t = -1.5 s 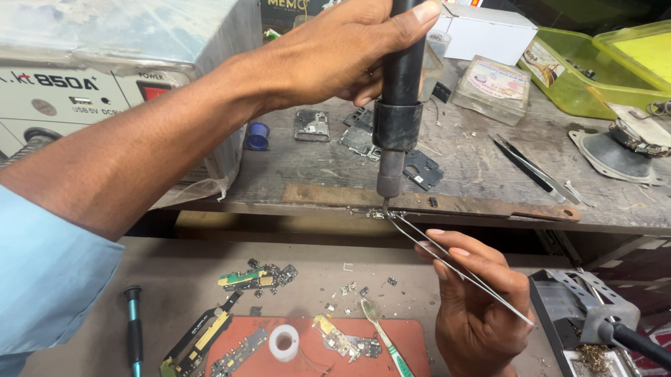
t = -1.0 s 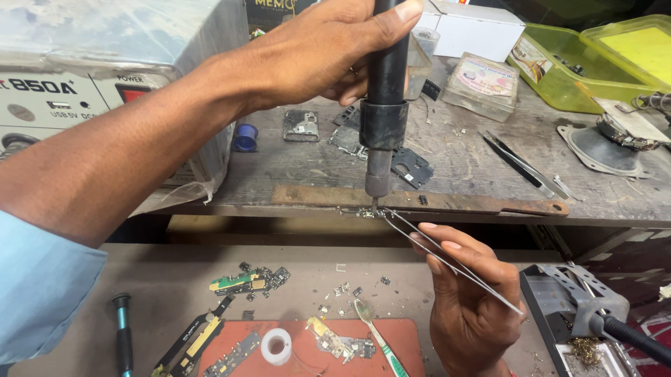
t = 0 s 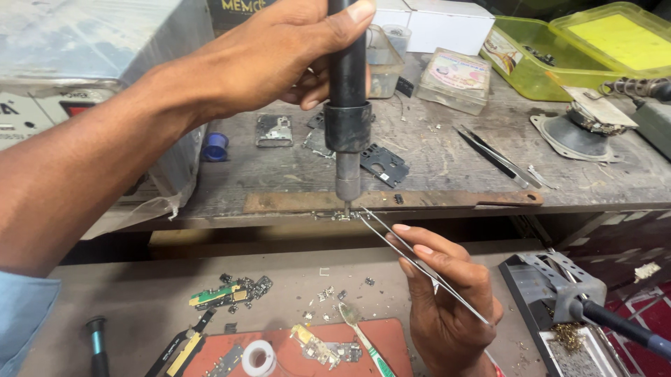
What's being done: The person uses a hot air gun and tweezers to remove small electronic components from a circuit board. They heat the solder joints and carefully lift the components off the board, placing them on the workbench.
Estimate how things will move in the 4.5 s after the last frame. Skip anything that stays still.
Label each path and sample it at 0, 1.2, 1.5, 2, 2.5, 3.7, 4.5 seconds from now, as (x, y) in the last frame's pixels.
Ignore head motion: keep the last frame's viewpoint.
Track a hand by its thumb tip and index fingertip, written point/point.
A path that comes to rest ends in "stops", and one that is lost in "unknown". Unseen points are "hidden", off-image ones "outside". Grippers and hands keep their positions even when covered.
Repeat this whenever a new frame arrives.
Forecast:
curved metal tweezers: (425, 266) (431, 261) (420, 266) (410, 271) (401, 276) (361, 259) (361, 254)
left hand: (364, 8)/(339, 85) outside/(351, 88) (364, 1)/(351, 88) (364, 8)/(340, 93) (367, 14)/(342, 96) (367, 13)/(352, 97) (369, 16)/(356, 97)
right hand: (407, 259)/(425, 251) (412, 257)/(430, 248) (404, 260)/(422, 252) (395, 261)/(411, 254) (382, 262)/(400, 255) (363, 287)/(368, 282) (360, 288)/(368, 283)

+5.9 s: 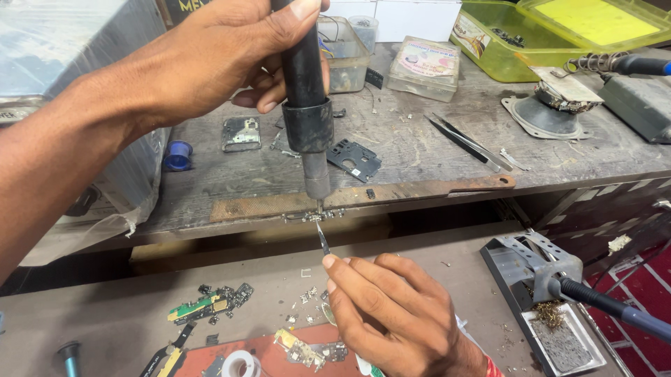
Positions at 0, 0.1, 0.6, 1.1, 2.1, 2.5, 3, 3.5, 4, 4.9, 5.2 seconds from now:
curved metal tweezers: (328, 256) (329, 256) (331, 255) (330, 256) (337, 269) stops
right hand: (330, 288)/(342, 293) (331, 288)/(341, 291) (339, 291)/(340, 283) (336, 291)/(340, 285) (344, 300)/(343, 271) (341, 291)/(342, 277) (342, 289)/(343, 274) (339, 286)/(341, 278) (343, 287)/(343, 275) (331, 283)/(339, 288) (331, 284)/(339, 286)

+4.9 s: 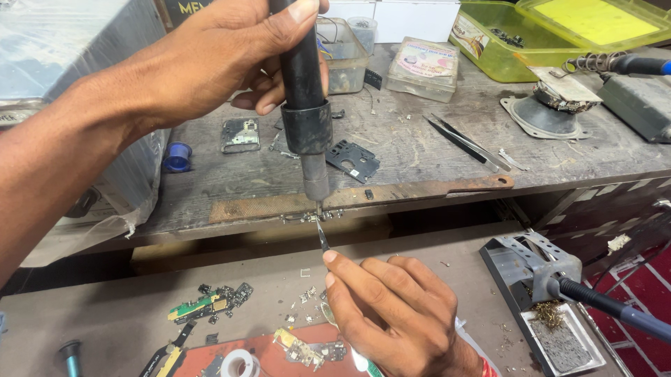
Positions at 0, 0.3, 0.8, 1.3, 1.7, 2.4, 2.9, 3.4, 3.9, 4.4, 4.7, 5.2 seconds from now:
curved metal tweezers: (331, 266) (331, 266) (329, 266) (327, 265) (331, 266) (337, 266) (345, 273) (361, 275) (370, 268) (365, 275) (344, 271) (337, 283)
right hand: (329, 282)/(336, 287) (329, 283)/(337, 284) (327, 279)/(336, 289) (328, 282)/(332, 291) (333, 280)/(337, 284) (344, 288)/(343, 269) (355, 280)/(348, 263) (351, 257)/(358, 253) (352, 253)/(366, 244) (352, 256)/(361, 250) (346, 303)/(346, 267) (337, 298)/(343, 282)

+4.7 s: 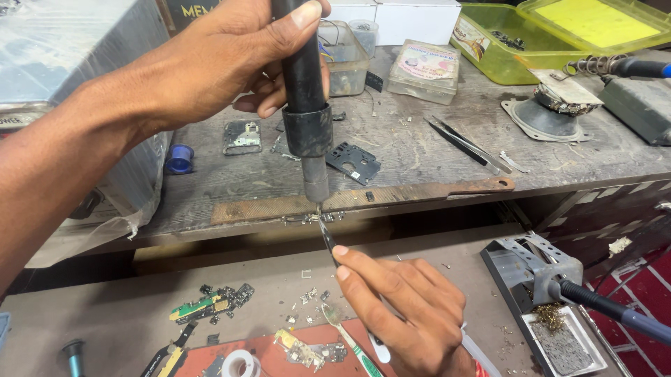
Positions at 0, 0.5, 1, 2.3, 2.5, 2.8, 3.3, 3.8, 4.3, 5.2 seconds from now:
black hot air gun: (305, 103) (302, 104) (304, 107) (296, 106) (296, 107) (289, 108) (275, 115) (267, 122) (254, 134) (220, 146)
curved metal tweezers: (345, 272) (338, 283) (342, 285) (354, 298) (355, 298) (356, 298) (363, 302) (362, 303) (363, 303) (367, 298)
tiny metal connector component: (316, 217) (312, 227) (314, 232) (316, 237) (316, 236) (318, 237) (316, 247) (310, 253) (311, 254) (308, 263)
left hand: (314, 14)/(313, 97) (313, 15)/(310, 91) (315, 20)/(307, 96) (305, 12)/(300, 93) (303, 10)/(298, 91) (289, 13)/(286, 47) (271, 32)/outside (257, 40)/outside (238, 67)/outside (187, 67)/(191, 18)
right hand: (348, 303)/(347, 268) (338, 298)/(344, 283) (354, 293)/(347, 281) (348, 278)/(353, 277) (350, 278)/(354, 277) (353, 279)/(356, 276) (354, 282)/(359, 281) (350, 286)/(356, 284) (351, 287)/(356, 286) (352, 288)/(362, 285)

